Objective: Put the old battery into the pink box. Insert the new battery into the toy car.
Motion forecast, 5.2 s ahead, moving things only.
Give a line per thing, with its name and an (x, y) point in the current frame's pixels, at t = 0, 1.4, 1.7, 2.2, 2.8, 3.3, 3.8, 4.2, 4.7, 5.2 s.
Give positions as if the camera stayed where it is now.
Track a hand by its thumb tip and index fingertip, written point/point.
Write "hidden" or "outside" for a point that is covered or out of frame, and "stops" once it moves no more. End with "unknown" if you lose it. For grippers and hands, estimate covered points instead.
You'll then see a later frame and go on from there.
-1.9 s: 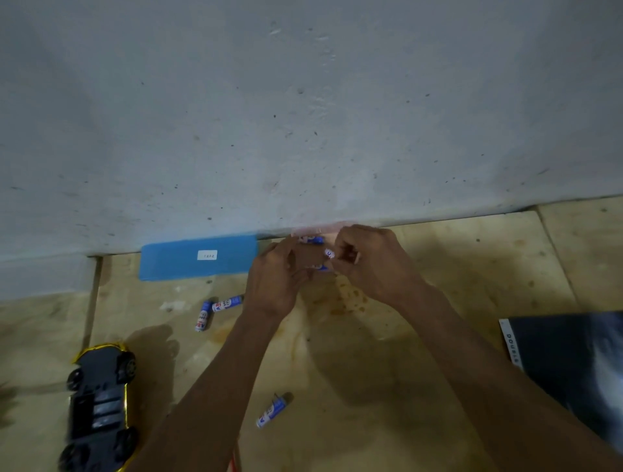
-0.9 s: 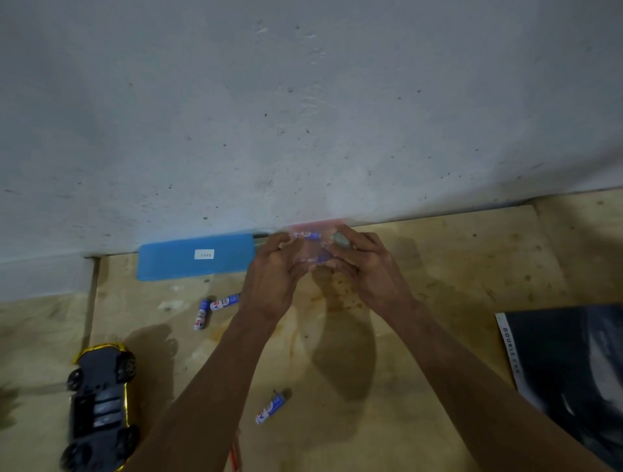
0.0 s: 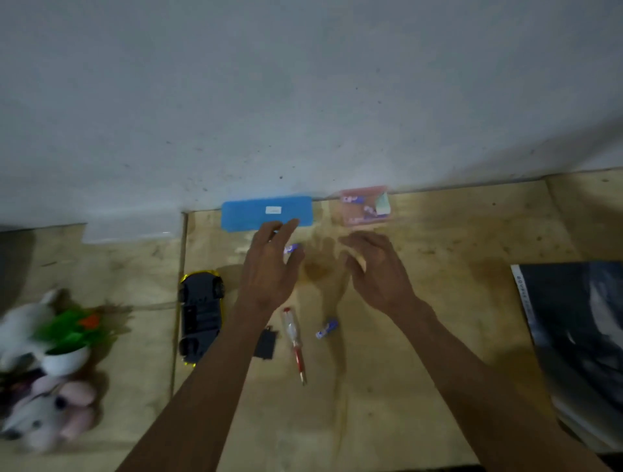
yellow toy car with black underside: (201, 317) (204, 310) (204, 309) (205, 310) (186, 323) (117, 340) (110, 354) (108, 376) (100, 371) (115, 357)
blue and white AA battery: (269, 259) (269, 259) (273, 258) (281, 264) (266, 311) (232, 359) (193, 376) (134, 341) (114, 344) (89, 347)
blue and white AA battery: (291, 249) (291, 249) hidden hidden hidden hidden hidden (209, 291) (187, 298) (168, 301)
blue and white AA battery: (327, 329) hidden hidden hidden hidden hidden hidden (192, 326) (169, 329) (153, 332)
left hand: (300, 247)/(293, 222) (238, 342)/(183, 282) (237, 343)/(182, 282) (241, 339)/(183, 282) (223, 365)/(168, 288) (166, 434)/(76, 284) (161, 462)/(61, 293) outside/(62, 311) (128, 470)/(55, 298) (149, 430)/(59, 298)
right hand: (351, 257)/(344, 240) (265, 256)/(274, 244) (255, 265)/(275, 250) (258, 259)/(286, 263) (261, 267)/(245, 292) (205, 314)/(175, 321) (152, 344)/(149, 354) (124, 316)/(130, 324) (110, 323)/(127, 334) (75, 337)/(114, 331)

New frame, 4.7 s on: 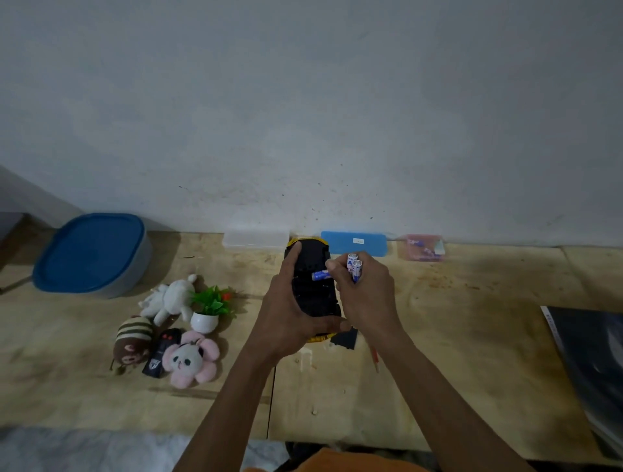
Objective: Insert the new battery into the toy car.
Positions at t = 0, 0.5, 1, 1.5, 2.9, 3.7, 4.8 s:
yellow toy car with black underside: (311, 289) (309, 289) (306, 285) (304, 293) (295, 286) (297, 280) (299, 280)
blue and white AA battery: (323, 274) (305, 276) (304, 274) (302, 282) hidden (294, 268) (297, 270)
blue and white AA battery: (351, 263) (337, 264) (341, 261) (357, 267) hidden (298, 277) (293, 281)
blue and white AA battery: (356, 270) (343, 272) (350, 265) (371, 274) hidden (325, 262) (296, 290)
left hand: (351, 326)/(302, 243) (339, 325)/(299, 246) (344, 328)/(298, 243) (342, 337)/(296, 250) (329, 335)/(295, 245) (337, 325)/(292, 240) (331, 331)/(293, 243)
right hand: (334, 258)/(337, 267) (310, 265)/(323, 268) (315, 257)/(325, 270) (359, 255)/(349, 253) (288, 281)/(284, 279) (318, 266)/(323, 254) (295, 279)/(319, 272)

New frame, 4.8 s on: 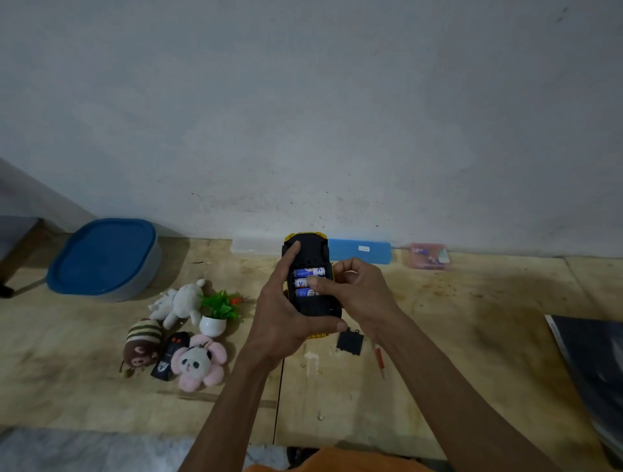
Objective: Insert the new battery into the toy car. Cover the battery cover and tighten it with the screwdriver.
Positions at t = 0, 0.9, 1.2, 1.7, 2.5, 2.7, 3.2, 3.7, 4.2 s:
yellow toy car with black underside: (311, 282) (313, 300) (315, 314) (308, 331) (306, 332) (307, 332) (346, 297) (345, 299) (339, 300)
black battery cover: (350, 342) (350, 342) (350, 342) (351, 337) (350, 340) (351, 339) (353, 283) (345, 291) (339, 293)
blue and white AA battery: (310, 272) (312, 288) (314, 304) (306, 322) (303, 322) (305, 322) hidden hidden hidden
blue and white AA battery: (306, 283) (307, 298) (314, 313) (307, 330) (305, 330) (306, 330) hidden hidden hidden
blue and white AA battery: (308, 292) (310, 306) (316, 320) (309, 337) (306, 338) (307, 337) (345, 304) (341, 310) hidden
left hand: (342, 332)/(305, 247) (342, 344)/(308, 265) (345, 355)/(310, 284) (336, 366)/(301, 303) (334, 369)/(299, 303) (333, 370)/(301, 302) (367, 347)/(343, 263) (368, 352)/(345, 261) (363, 354)/(338, 261)
right hand: (307, 281)/(330, 275) (308, 295)/(334, 281) (339, 289)/(355, 285) (354, 342)/(355, 325) (354, 337)/(358, 330) (361, 330)/(358, 334) (360, 271)/(358, 271) (355, 275)/(354, 274) (349, 276)/(347, 274)

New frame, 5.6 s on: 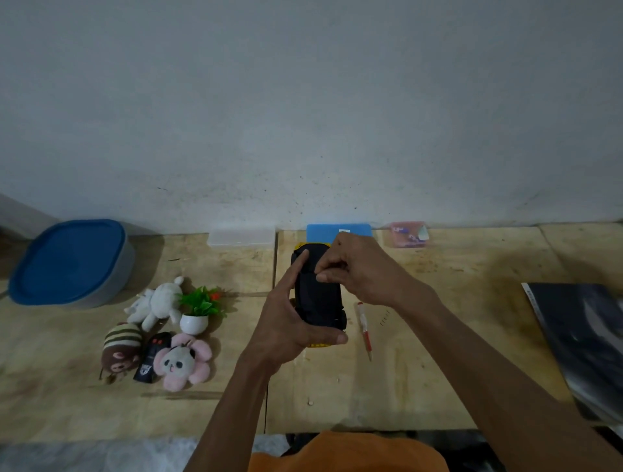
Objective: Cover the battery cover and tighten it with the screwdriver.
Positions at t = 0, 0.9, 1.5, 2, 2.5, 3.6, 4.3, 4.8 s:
yellow toy car with black underside: (318, 293) (313, 298) (309, 305) (321, 295) (316, 297) stops
black battery cover: (317, 291) (315, 297) (311, 304) (322, 291) (316, 292) stops
red and clear screwdriver: (364, 330) (364, 330) (362, 312) (363, 238) (346, 242) (343, 239) (345, 242) (338, 247)
left hand: (346, 344)/(317, 254) (310, 290)/(304, 258) (311, 299)/(297, 265) (326, 291)/(316, 257) (321, 293)/(309, 257) (320, 292)/(308, 257) (322, 292)/(310, 257) (324, 296)/(313, 261)
right hand: (317, 272)/(314, 269) (325, 273)/(336, 273) (359, 314)/(359, 305) (364, 230)/(377, 200) (346, 239)/(362, 206) (345, 234)/(360, 201) (345, 237)/(361, 204) (339, 237)/(348, 204)

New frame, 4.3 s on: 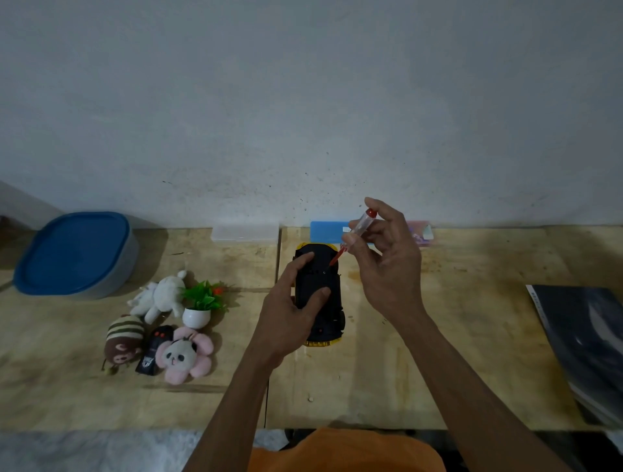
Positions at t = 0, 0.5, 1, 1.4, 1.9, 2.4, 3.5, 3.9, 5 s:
yellow toy car with black underside: (318, 294) (320, 296) (320, 297) (319, 298) (319, 297) (314, 298) (295, 295) (310, 322) (307, 312)
black battery cover: (318, 289) (320, 291) (320, 293) (320, 293) (319, 293) (314, 293) (296, 292) (313, 319) hidden
red and clear screwdriver: (351, 238) (344, 243) (341, 247) (341, 246) (340, 246) (338, 245) (368, 237) (375, 275) (392, 290)
left hand: (325, 289)/(315, 254) (328, 293)/(317, 258) (328, 295)/(317, 259) (327, 295)/(316, 259) (333, 303)/(314, 258) (327, 303)/(311, 259) (297, 287)/(297, 270) (309, 300)/(281, 267) (322, 319)/(322, 279)
right hand: (350, 234)/(368, 201) (345, 234)/(354, 201) (343, 232)/(345, 206) (341, 232)/(346, 203) (340, 232)/(345, 201) (332, 231)/(343, 208) (373, 217)/(392, 200) (381, 257)/(397, 244) (397, 273)/(407, 267)

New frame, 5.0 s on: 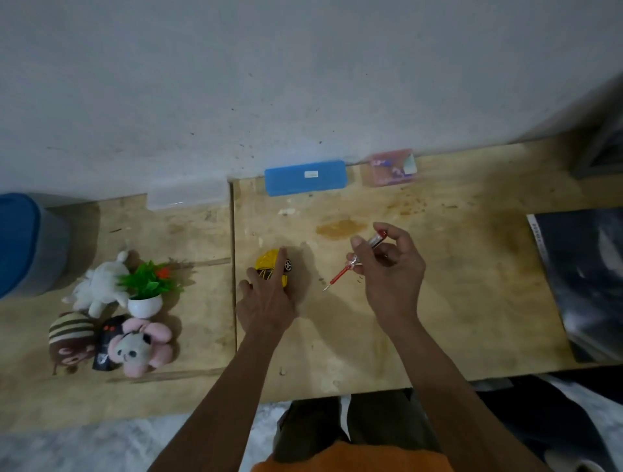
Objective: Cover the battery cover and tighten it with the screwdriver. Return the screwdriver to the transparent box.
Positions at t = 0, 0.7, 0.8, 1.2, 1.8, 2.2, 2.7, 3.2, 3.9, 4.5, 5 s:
yellow toy car with black underside: (272, 280) (279, 282) (278, 282) (282, 286) stops
red and clear screwdriver: (354, 261) (347, 250) (343, 252) (328, 256) (216, 220) (205, 204) (203, 196) (186, 184) (171, 200) hidden hidden
long transparent box: (188, 194) (188, 194) (188, 194) (188, 194) (188, 194) (188, 194) (187, 191) (175, 187) (182, 190) (186, 192) (188, 191)
left hand: (287, 290)/(280, 245) (298, 280)/(279, 254) (297, 280)/(278, 254) (288, 279)/(268, 254) (160, 227)/(144, 208) (173, 216)/(165, 192) (174, 203)/(160, 191) (175, 205)/(136, 183) (169, 208)/(143, 180) (168, 208)/(151, 186) (165, 206)/(164, 206)
right hand: (359, 238)/(374, 228) (347, 228)/(360, 217) (343, 231)/(356, 219) (332, 229)/(340, 216) (208, 194)/(210, 192) (198, 185)/(204, 183) (195, 188)/(199, 185) (176, 178)/(180, 171) (171, 202)/(170, 195) (203, 206)/(196, 190) (207, 203)/(203, 197)

